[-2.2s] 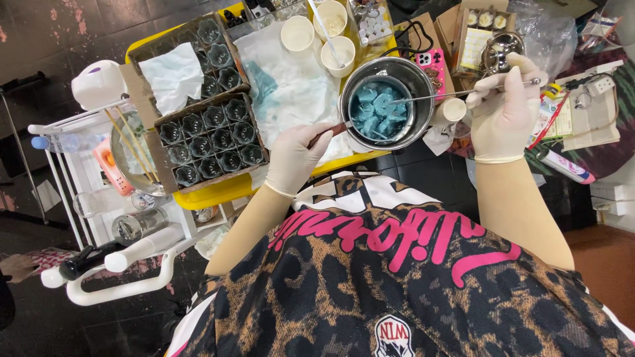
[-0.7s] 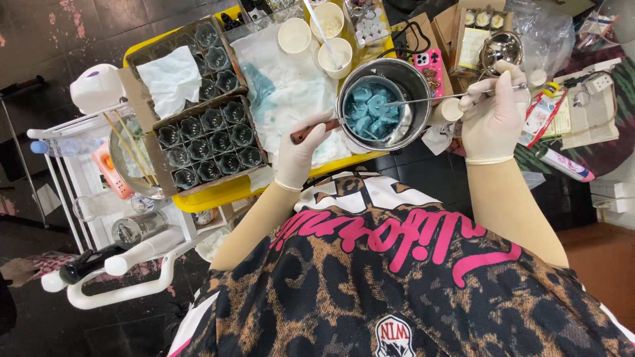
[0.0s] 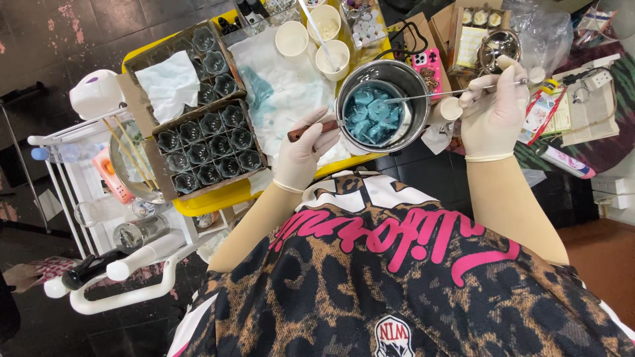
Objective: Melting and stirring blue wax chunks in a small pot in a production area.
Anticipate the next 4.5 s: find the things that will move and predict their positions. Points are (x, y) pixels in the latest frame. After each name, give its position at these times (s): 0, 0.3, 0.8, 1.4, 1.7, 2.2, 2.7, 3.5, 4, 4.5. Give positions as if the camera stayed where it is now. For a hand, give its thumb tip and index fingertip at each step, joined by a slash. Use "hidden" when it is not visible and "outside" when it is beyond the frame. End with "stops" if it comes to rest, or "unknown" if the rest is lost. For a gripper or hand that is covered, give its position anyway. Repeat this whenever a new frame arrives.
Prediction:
long metal stirring spoon: (454, 91) (453, 93) (443, 93) (473, 86) (455, 84) (444, 72) (484, 65) (400, 97) (433, 87) (451, 72)
right hand: (515, 71)/(503, 61) (515, 71)/(500, 66) (498, 69)/(484, 63) (532, 56)/(520, 57) (521, 58)/(503, 54) (500, 31)/(493, 36) (544, 33)/(531, 39) (390, 89)/(392, 85) (438, 72)/(436, 89) (491, 59)/(477, 63)

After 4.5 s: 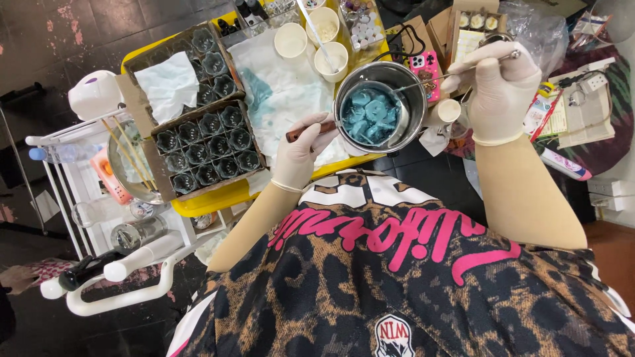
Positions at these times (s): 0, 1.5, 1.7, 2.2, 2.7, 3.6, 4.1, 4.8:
long metal stirring spoon: (451, 73) (449, 88) (446, 88) (474, 85) (447, 118) (429, 123) (439, 114) (402, 158)
right hand: (491, 61)/(477, 65) (514, 74)/(495, 75) (497, 74)/(484, 77) (528, 73)/(512, 83) (507, 101)/(491, 99) (450, 115)/(444, 113) (483, 107)/(469, 103) (418, 169)/(415, 163)

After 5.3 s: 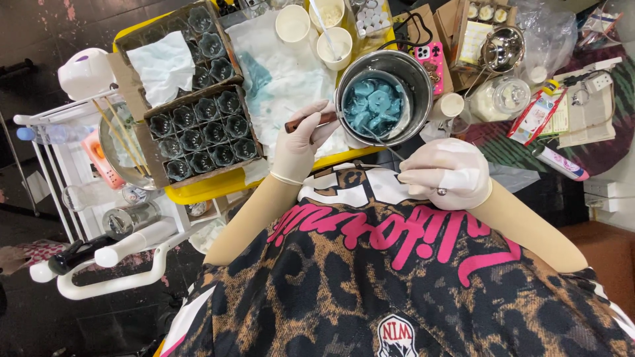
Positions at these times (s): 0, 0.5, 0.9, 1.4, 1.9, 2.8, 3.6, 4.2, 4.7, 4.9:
long metal stirring spoon: (399, 157) (408, 156) (395, 162) (410, 161) (424, 143) (434, 92) (410, 124) (408, 124) (406, 111) (372, 116)
right hand: (403, 189)/(404, 176) (412, 184)/(410, 173) (401, 203)/(400, 185) (414, 192)/(415, 181) (442, 160)/(439, 158) (454, 81)/(447, 91) (416, 124)/(418, 117) (415, 112)/(408, 115) (423, 106)/(413, 100) (369, 113)/(364, 105)

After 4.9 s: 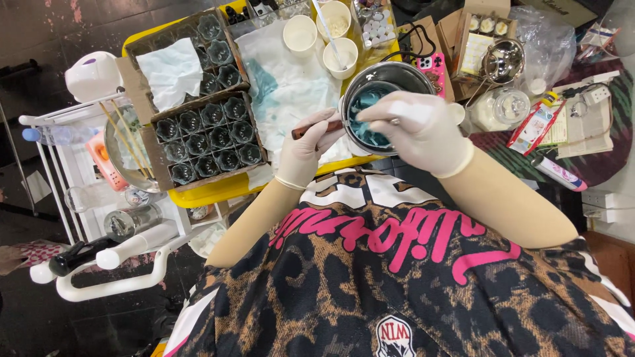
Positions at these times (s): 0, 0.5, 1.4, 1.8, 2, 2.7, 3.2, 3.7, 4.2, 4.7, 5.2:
long metal stirring spoon: (375, 121) (382, 142) (401, 98) (411, 107) (413, 122) (409, 123) (416, 127) (403, 134) (405, 128) (421, 117) (407, 137)
right hand: (372, 118)/(367, 110) (381, 149)/(381, 144) (404, 98)/(396, 98) (418, 97)/(410, 100) (425, 114)/(417, 115) (415, 114)/(415, 113) (428, 119)/(424, 117) (411, 127)/(412, 131) (410, 121)/(410, 127) (438, 120)/(432, 118) (414, 145)/(416, 145)

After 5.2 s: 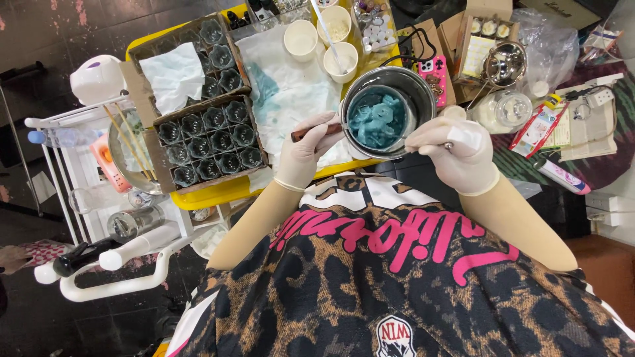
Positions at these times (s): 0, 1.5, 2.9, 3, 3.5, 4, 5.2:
long metal stirring spoon: (407, 139) (418, 123) (396, 145) (406, 144) (412, 115) (415, 131) (415, 140)
right hand: (414, 147)/(416, 147) (425, 135)/(430, 132) (397, 152)/(399, 149) (412, 145)/(409, 145) (415, 119)/(416, 115) (416, 132)/(420, 128) (424, 137)/(418, 136)

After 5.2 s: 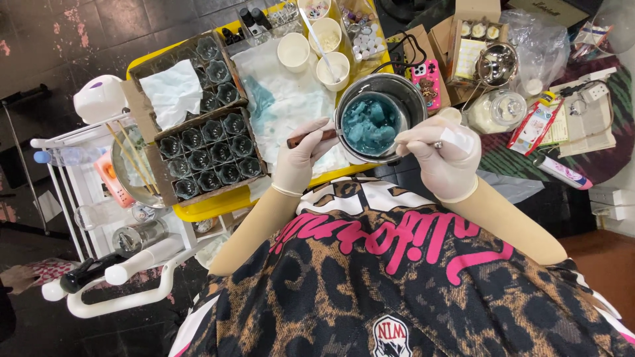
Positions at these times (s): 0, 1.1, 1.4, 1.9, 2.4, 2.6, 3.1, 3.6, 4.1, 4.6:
long metal stirring spoon: (400, 144) (403, 126) (420, 139) (409, 134) (418, 126) (402, 117) (393, 120) (395, 127) (398, 128) (410, 110)
right hand: (408, 140)/(403, 139) (422, 114)/(413, 117) (445, 136)/(434, 139) (423, 139)/(420, 137) (435, 127)/(428, 128) (415, 114)/(409, 113) (400, 124)/(397, 122) (400, 127)/(400, 129) (406, 128)/(397, 132) (423, 97)/(415, 97)

